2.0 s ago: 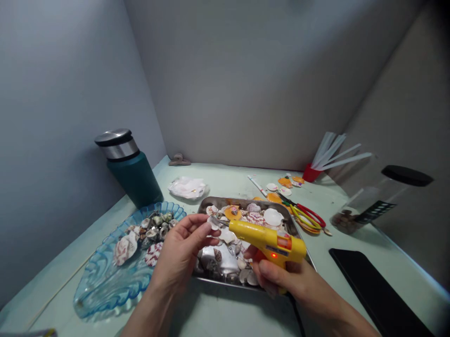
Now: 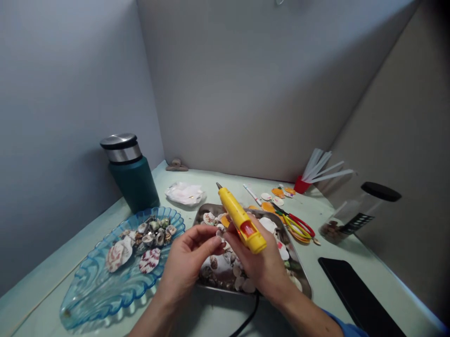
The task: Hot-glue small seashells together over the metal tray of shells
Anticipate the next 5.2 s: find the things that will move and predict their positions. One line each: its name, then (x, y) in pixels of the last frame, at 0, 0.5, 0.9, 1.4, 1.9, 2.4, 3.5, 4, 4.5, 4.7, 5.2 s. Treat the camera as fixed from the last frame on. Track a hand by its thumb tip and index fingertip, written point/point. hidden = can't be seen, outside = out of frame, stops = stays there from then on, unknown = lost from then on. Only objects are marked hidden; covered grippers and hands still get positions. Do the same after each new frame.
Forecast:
yellow hot glue gun: (240, 221) (243, 219) (244, 221) (259, 215) (262, 245) (260, 253) (259, 251) (260, 251) (258, 223) (254, 222) (251, 224)
small white seashell piece: (220, 234) (221, 233) (221, 233) (213, 230) (208, 223) (210, 227) (210, 228) (208, 227) (223, 237) stops
left hand: (222, 237)/(218, 232) (223, 235)/(218, 234) (224, 236)/(219, 233) (211, 230)/(211, 226) (205, 225)/(207, 219) (207, 225)/(208, 220) (209, 226)/(209, 222) (208, 226)/(207, 221) (219, 238)/(216, 229) (220, 241)/(219, 231) (225, 241)/(227, 236)
right hand: (227, 233)/(228, 223) (228, 232)/(229, 222) (226, 232)/(229, 226) (235, 223)/(232, 220) (245, 260)/(239, 254) (244, 269)/(239, 259) (243, 266)/(241, 261) (244, 266)/(240, 261) (232, 237)/(234, 230) (231, 234)/(233, 226) (230, 236)/(232, 232)

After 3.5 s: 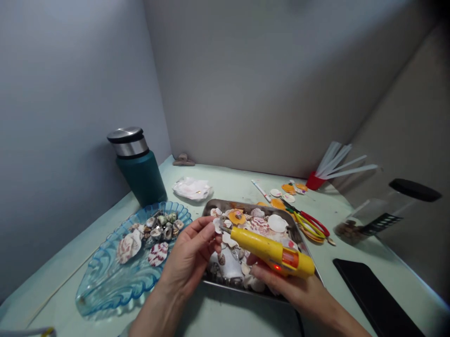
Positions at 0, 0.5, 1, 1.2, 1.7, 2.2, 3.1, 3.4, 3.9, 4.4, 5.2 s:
yellow hot glue gun: (271, 252) (272, 252) (271, 222) (266, 220) (263, 223) (262, 219) (254, 214) (235, 244) (236, 251) stops
small white seashell piece: (219, 226) (216, 224) (233, 236) (232, 234) (234, 236) (233, 234) (215, 220) (212, 219) (225, 229) (228, 233) (229, 233)
left hand: (218, 224)/(217, 219) (216, 223)/(215, 218) (228, 236)/(225, 227) (229, 239)/(228, 228) (234, 239)/(236, 234) (232, 235)/(231, 229) (217, 222)/(213, 217) (212, 219)/(209, 214) (224, 229)/(226, 224) (229, 230)/(229, 227) (229, 231)/(227, 226)
right hand: (254, 267)/(251, 261) (254, 267)/(250, 260) (241, 236)/(244, 228) (240, 233)/(243, 224) (240, 235)/(242, 230) (239, 232)/(242, 230) (246, 229)/(246, 225) (247, 258)/(245, 245) (235, 242)/(231, 222) (235, 244)/(233, 231) (237, 246)/(235, 231)

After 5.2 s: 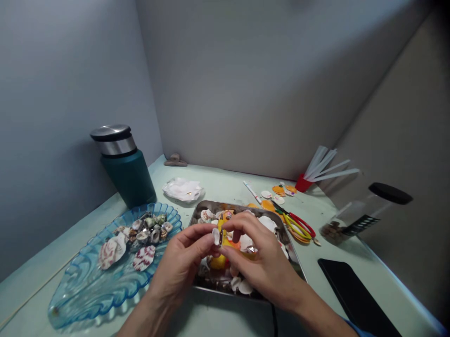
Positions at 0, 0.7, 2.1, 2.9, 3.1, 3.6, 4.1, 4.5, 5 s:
small white seashell piece: (217, 236) (217, 236) (221, 236) (221, 235) (221, 234) (221, 233) (221, 234) (222, 228) (219, 232)
left hand: (216, 234)/(215, 228) (216, 234)/(213, 228) (223, 243)/(219, 223) (220, 241)/(218, 226) (222, 240)/(219, 225) (220, 239)/(217, 224) (221, 239)/(218, 224) (216, 233)/(216, 225) (216, 233)/(214, 229)
right hand: (224, 249)/(222, 234) (224, 249)/(221, 226) (224, 244)/(219, 234) (224, 244)/(220, 233) (227, 242)/(220, 228) (227, 244)/(220, 229) (227, 243)/(220, 233) (225, 233)/(219, 229) (221, 234)/(218, 249)

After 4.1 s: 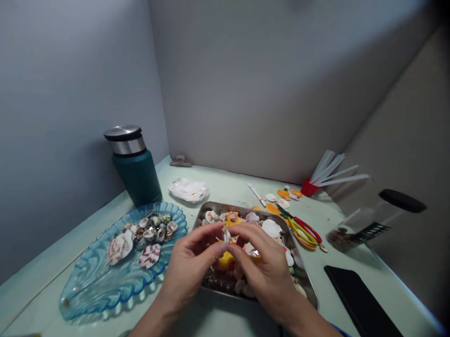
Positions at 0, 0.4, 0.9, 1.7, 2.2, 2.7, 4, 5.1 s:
left hand: (227, 241)/(225, 225) (223, 234)/(223, 226) (223, 234)/(220, 231) (228, 243)/(225, 233) (227, 242)/(226, 234) (223, 236)/(221, 231) (220, 237)/(217, 236) (91, 231)/(100, 236)
right hand: (233, 245)/(227, 234) (232, 235)/(225, 230) (228, 235)/(224, 250) (236, 240)/(230, 240) (236, 239)/(231, 242) (236, 237)/(230, 238) (230, 247)/(225, 235) (237, 256)/(235, 240)

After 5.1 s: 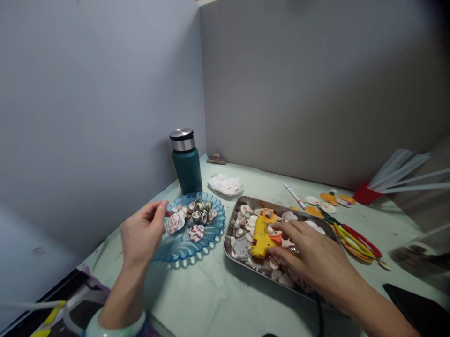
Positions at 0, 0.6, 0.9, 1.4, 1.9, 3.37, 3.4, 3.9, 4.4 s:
yellow hot glue gun: (263, 241) (292, 225) (329, 230) (341, 234) (304, 247) (344, 231) (340, 232) (317, 247) (347, 284)
small speckled seashell: hidden hidden hidden hidden (255, 222) (275, 244) (277, 242) (265, 218) (258, 178)
left hand: (167, 203)/(169, 208) (228, 222)/(231, 224) (242, 221)/(244, 228) (256, 221)/(258, 225) (261, 225)/(258, 217) (274, 242)/(274, 243) (275, 241)/(274, 240) (268, 219)/(268, 214) (262, 185)/(266, 180)
right hand: (275, 245)/(273, 231) (299, 237)/(291, 225) (322, 244)/(312, 235) (330, 247)/(319, 236) (311, 260)/(307, 242) (326, 244)/(324, 234) (324, 246)/(321, 234) (298, 270)/(294, 253) unknown

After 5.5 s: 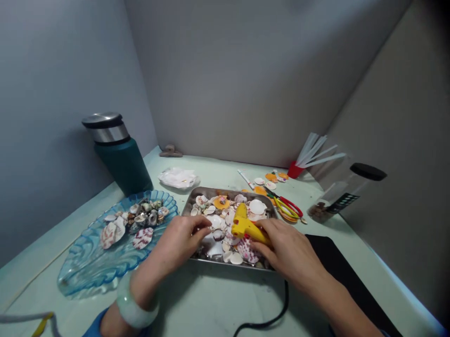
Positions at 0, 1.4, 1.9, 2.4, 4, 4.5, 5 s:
small speckled seashell: (212, 227) (210, 217) (205, 214) (201, 211) hidden (201, 209) (195, 209)
left hand: (209, 228)/(213, 231) (213, 214)/(207, 214) (208, 213)/(206, 212) (204, 208)/(200, 210) unknown
right hand: (255, 241)/(254, 230) (265, 264)/(250, 252) unknown

